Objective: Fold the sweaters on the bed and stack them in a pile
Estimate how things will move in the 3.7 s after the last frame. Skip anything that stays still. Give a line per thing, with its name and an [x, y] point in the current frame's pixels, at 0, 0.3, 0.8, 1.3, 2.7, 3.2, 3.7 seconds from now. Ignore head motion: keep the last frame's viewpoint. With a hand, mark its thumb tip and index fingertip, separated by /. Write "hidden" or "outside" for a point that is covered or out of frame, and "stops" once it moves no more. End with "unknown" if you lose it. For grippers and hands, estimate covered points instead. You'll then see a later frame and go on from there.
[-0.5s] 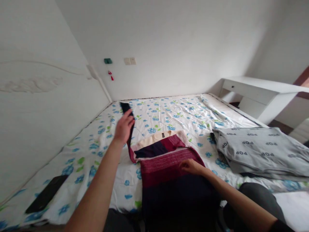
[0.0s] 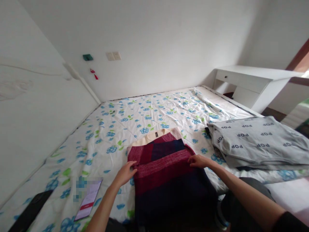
maroon, navy and cream striped sweater: [167, 170] [167, 170] [167, 169] [167, 169] [169, 169] [170, 171] [171, 175]
left hand: [135, 169]/[138, 163] [138, 159]/[139, 151] [143, 148]/[140, 150] [144, 146]/[144, 143] [141, 191]/[137, 191] [147, 208]/[148, 202] outside/[151, 216]
right hand: [192, 165]/[188, 164] [193, 156]/[190, 157] [195, 153]/[193, 155] [192, 156]/[193, 156] [200, 163]/[195, 160] [207, 189]/[207, 182] [220, 202]/[221, 193]

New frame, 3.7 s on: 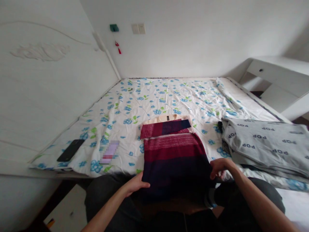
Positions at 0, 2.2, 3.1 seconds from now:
maroon, navy and cream striped sweater: [174, 151] [173, 137] [176, 149]
left hand: [150, 187]/[152, 175] [146, 134]/[144, 132] [147, 159]/[144, 157]

